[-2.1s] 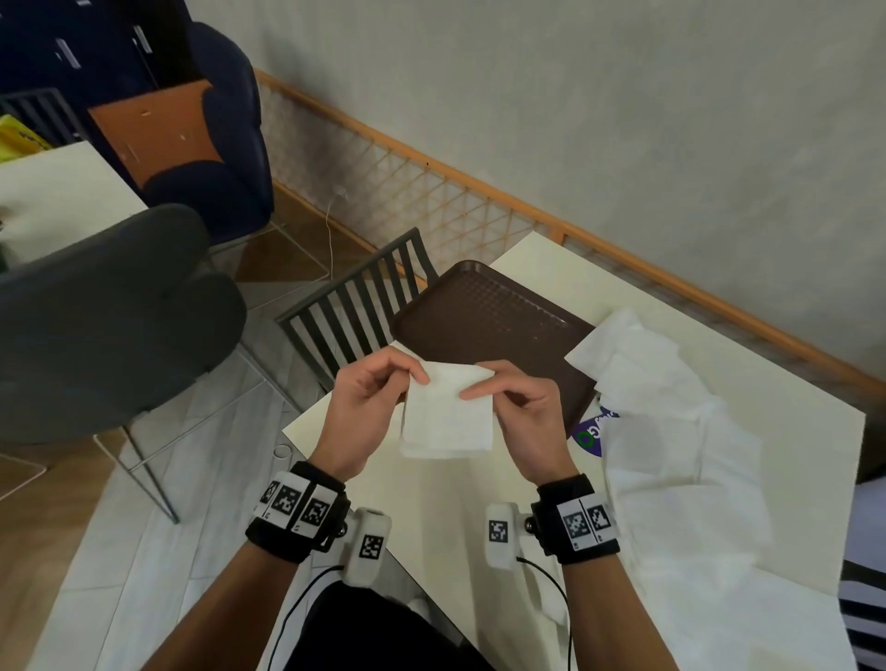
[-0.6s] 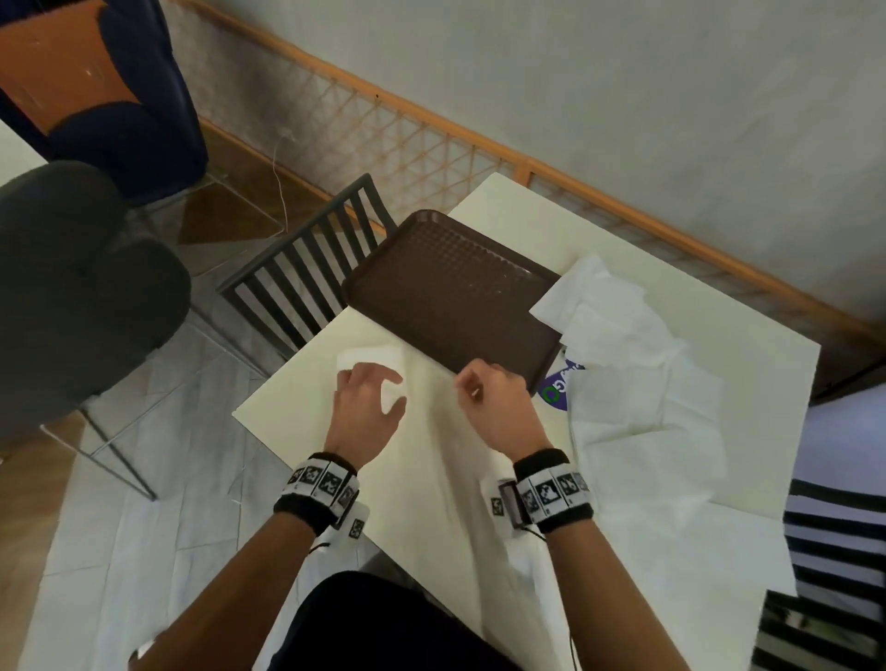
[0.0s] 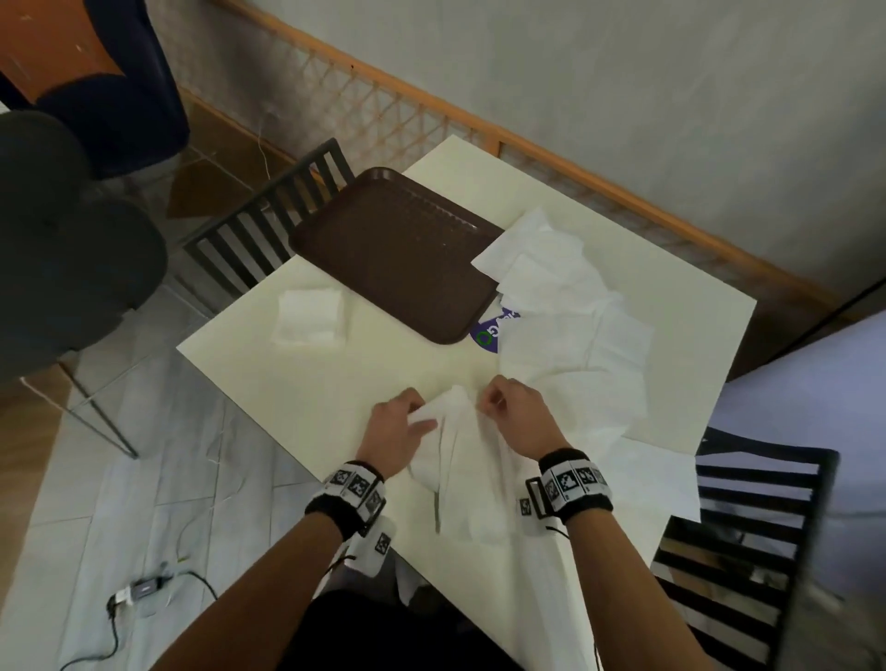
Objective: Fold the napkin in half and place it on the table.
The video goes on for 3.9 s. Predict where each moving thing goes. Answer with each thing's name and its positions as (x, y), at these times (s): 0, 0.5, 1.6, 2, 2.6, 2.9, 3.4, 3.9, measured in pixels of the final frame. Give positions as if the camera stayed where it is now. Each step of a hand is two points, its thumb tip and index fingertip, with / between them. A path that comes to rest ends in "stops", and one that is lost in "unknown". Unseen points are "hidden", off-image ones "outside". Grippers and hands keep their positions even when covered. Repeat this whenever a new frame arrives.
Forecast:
white paper napkin: (446, 436) (411, 347) (305, 278) (290, 291) (289, 283) (306, 304) stops
white paper napkin: hidden hidden hidden hidden (410, 407) (410, 407) (410, 407) (378, 365)
left hand: (434, 424)/(421, 421) (398, 322)/(393, 332) (279, 248)/(293, 253) (273, 269)/(294, 277) (291, 287)/(281, 265) (300, 325)/(296, 301) (354, 374)/(361, 367) (396, 344)/(395, 369)
right hand: (484, 407)/(487, 408) (422, 365)/(420, 349) (368, 269)/(354, 269) (342, 252)/(333, 260) (326, 293)/(333, 290) (329, 320)/(326, 312) (452, 403)/(448, 395) (413, 333)/(434, 327)

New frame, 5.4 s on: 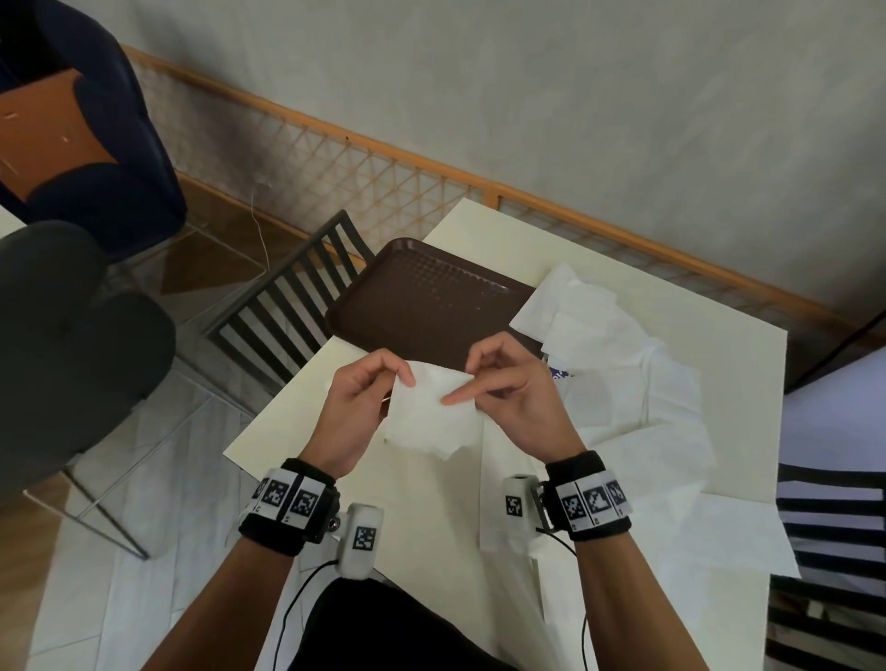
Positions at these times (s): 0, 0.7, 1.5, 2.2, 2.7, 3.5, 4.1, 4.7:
white paper napkin: (432, 410) (410, 406) (363, 389) (346, 402) (346, 402) (346, 402) (346, 402) hidden
white paper napkin: hidden hidden (509, 464) (496, 471) (458, 414) (460, 414) (435, 443) (371, 392)
left hand: (390, 373)/(406, 387) (417, 385)/(405, 393) (350, 409)/(347, 388) (441, 415)/(431, 402) (444, 401)/(435, 411) (421, 383)/(439, 382) (439, 388)/(439, 407) (359, 386)/(350, 375)
right hand: (461, 391)/(450, 390) (444, 359)/(459, 391) (393, 405)/(381, 394) (489, 441)/(498, 442) (494, 386)/(487, 389) (494, 394)/(488, 395) (444, 375)/(444, 392) (396, 389)/(400, 380)

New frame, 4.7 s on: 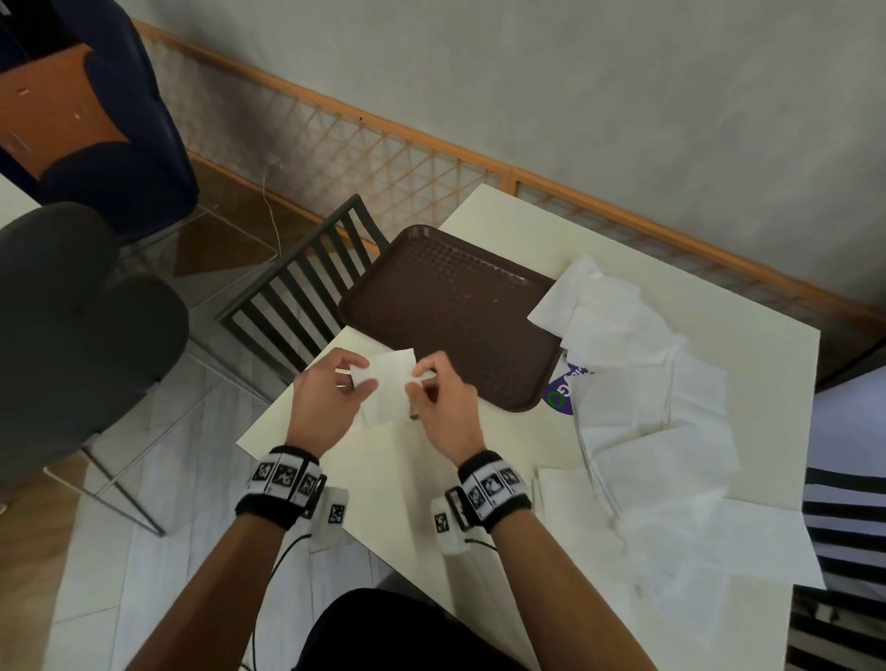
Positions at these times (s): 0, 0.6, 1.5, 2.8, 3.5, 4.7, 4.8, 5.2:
white paper napkin: (386, 386) (369, 390) (369, 390) (369, 390) (369, 390) hidden hidden hidden
white paper napkin: hidden hidden (574, 533) (672, 534) (644, 547) (402, 396) (404, 416) (404, 416)
left hand: (374, 380)/(366, 370) (412, 430)/(416, 412) (518, 520)/(519, 490) (570, 463)/(581, 468) (589, 467)/(592, 492) (402, 400)/(392, 375) (455, 425)/(448, 409) (542, 529)/(510, 481)
right hand: (412, 384)/(417, 376) (518, 448)/(497, 435) (579, 499)/(599, 492) (660, 468)/(663, 478) (601, 451)/(601, 468) (524, 477)/(528, 470) (525, 477)/(527, 470) (533, 518)/(535, 508)

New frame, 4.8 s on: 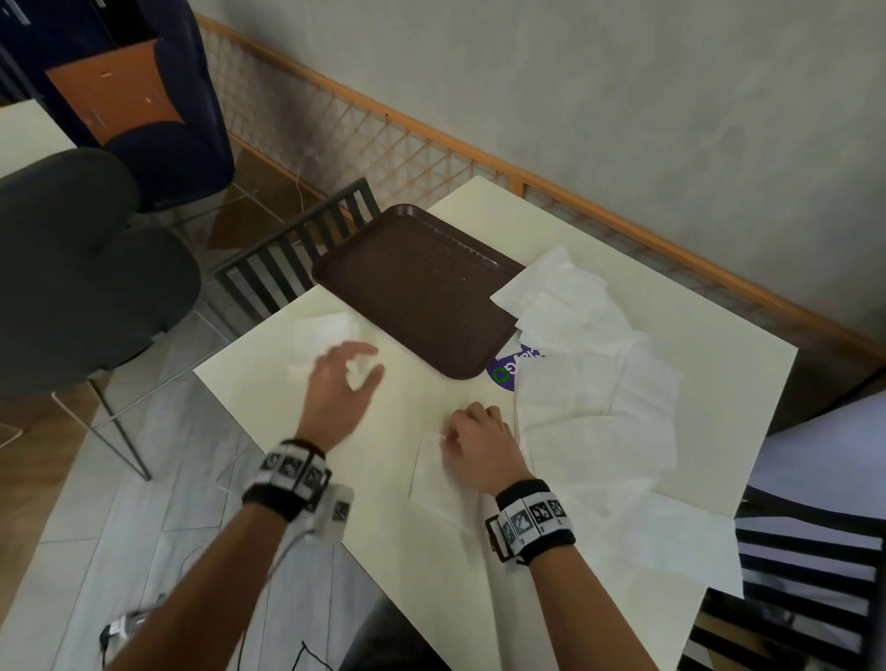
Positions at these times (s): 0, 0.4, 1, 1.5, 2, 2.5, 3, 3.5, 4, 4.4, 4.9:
white paper napkin: (442, 480) (440, 477) (432, 417) (447, 449) (428, 473) (354, 359) (330, 347) stops
white paper napkin: hidden hidden hidden hidden hidden hidden hidden (556, 495) (516, 465) (508, 447) (512, 443)
left hand: (380, 371)/(376, 355) (449, 483)/(430, 436) (426, 416)/(430, 406) (398, 408)/(421, 424) (420, 406)/(414, 443) (341, 357)/(335, 334) (331, 351)/(320, 325) (478, 462)/(477, 457) (490, 446)/(470, 416) (474, 425)/(470, 411) (495, 417)/(495, 403)
right hand: (448, 436)/(455, 433) (441, 471)/(447, 463) (458, 422)/(468, 423) (488, 422)/(476, 423) (437, 404)/(460, 438) (481, 384)/(476, 406) (499, 412)/(502, 420) (548, 436)/(552, 436) (534, 418)/(541, 425) (533, 421)/(546, 433) (529, 418)/(544, 443)

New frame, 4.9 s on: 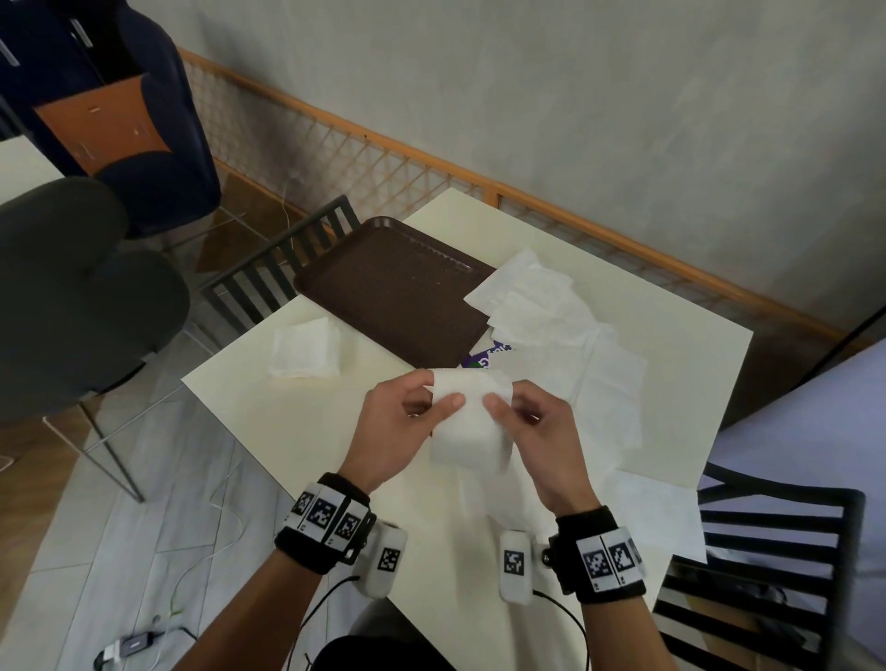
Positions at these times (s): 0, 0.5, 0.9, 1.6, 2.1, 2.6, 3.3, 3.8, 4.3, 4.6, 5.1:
white paper napkin: (471, 418) (472, 416) (470, 412) (417, 397) (302, 331) (285, 329) stops
white paper napkin: hidden hidden hidden hidden (484, 418) (484, 418) (418, 388) (402, 350) (404, 359) (388, 364) (312, 342)
left hand: (456, 397)/(457, 385) (428, 384)/(446, 386) (418, 380)/(439, 386) (400, 364)/(389, 384) (293, 332)/(289, 314) (305, 361)/(296, 335) (422, 404)/(418, 392) (373, 339)/(380, 330) (358, 330)/(375, 331) (345, 338)/(366, 343) (301, 318)/(296, 332)
right hand: (489, 397)/(504, 420) (498, 396)/(493, 394) (494, 393)/(490, 395) (455, 341)/(463, 368) (331, 341)/(329, 334) (378, 354)/(374, 346) (417, 361)/(424, 357) (423, 342)/(422, 329) (434, 354)/(422, 349) (441, 342)/(421, 335) (353, 310)/(354, 326)

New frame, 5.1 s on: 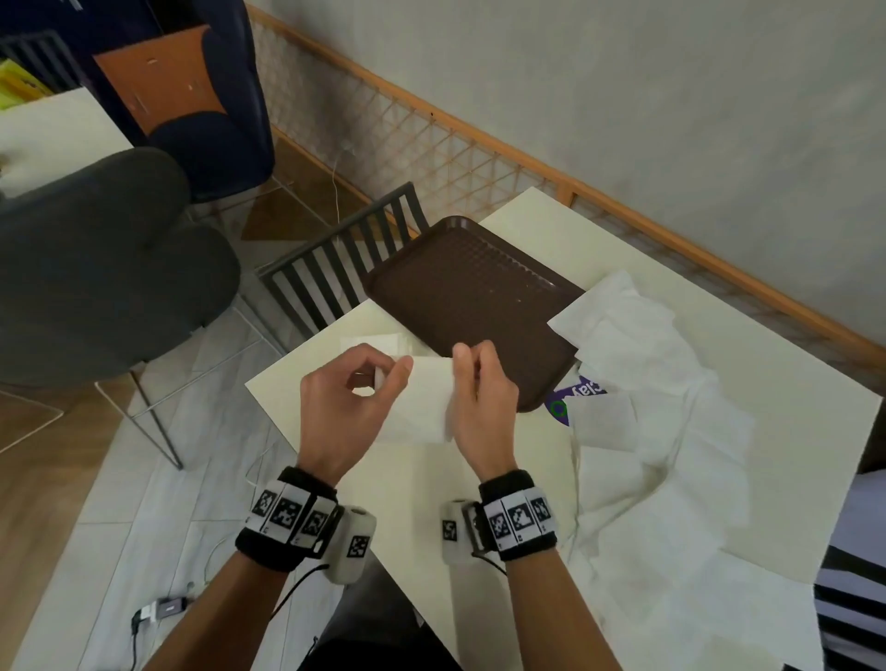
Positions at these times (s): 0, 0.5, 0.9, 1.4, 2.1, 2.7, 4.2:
white paper napkin: (421, 398) (379, 356) (382, 366) (382, 366) (382, 366) (382, 366) hidden
white paper napkin: (606, 419) (606, 419) (606, 419) (550, 426) (524, 439) (505, 450) (376, 345)
left hand: (404, 361)/(396, 378) (362, 371)/(358, 352) (419, 429)/(430, 414) (538, 438)/(515, 411) (532, 431)/(524, 407) (490, 428)/(506, 406) (363, 338)/(351, 332)
right hand: (456, 351)/(458, 371) (402, 371)/(396, 360) (610, 413)/(632, 405) (575, 420)/(593, 435) (558, 417)/(568, 446) (545, 434)/(551, 436) (399, 332)/(413, 323)

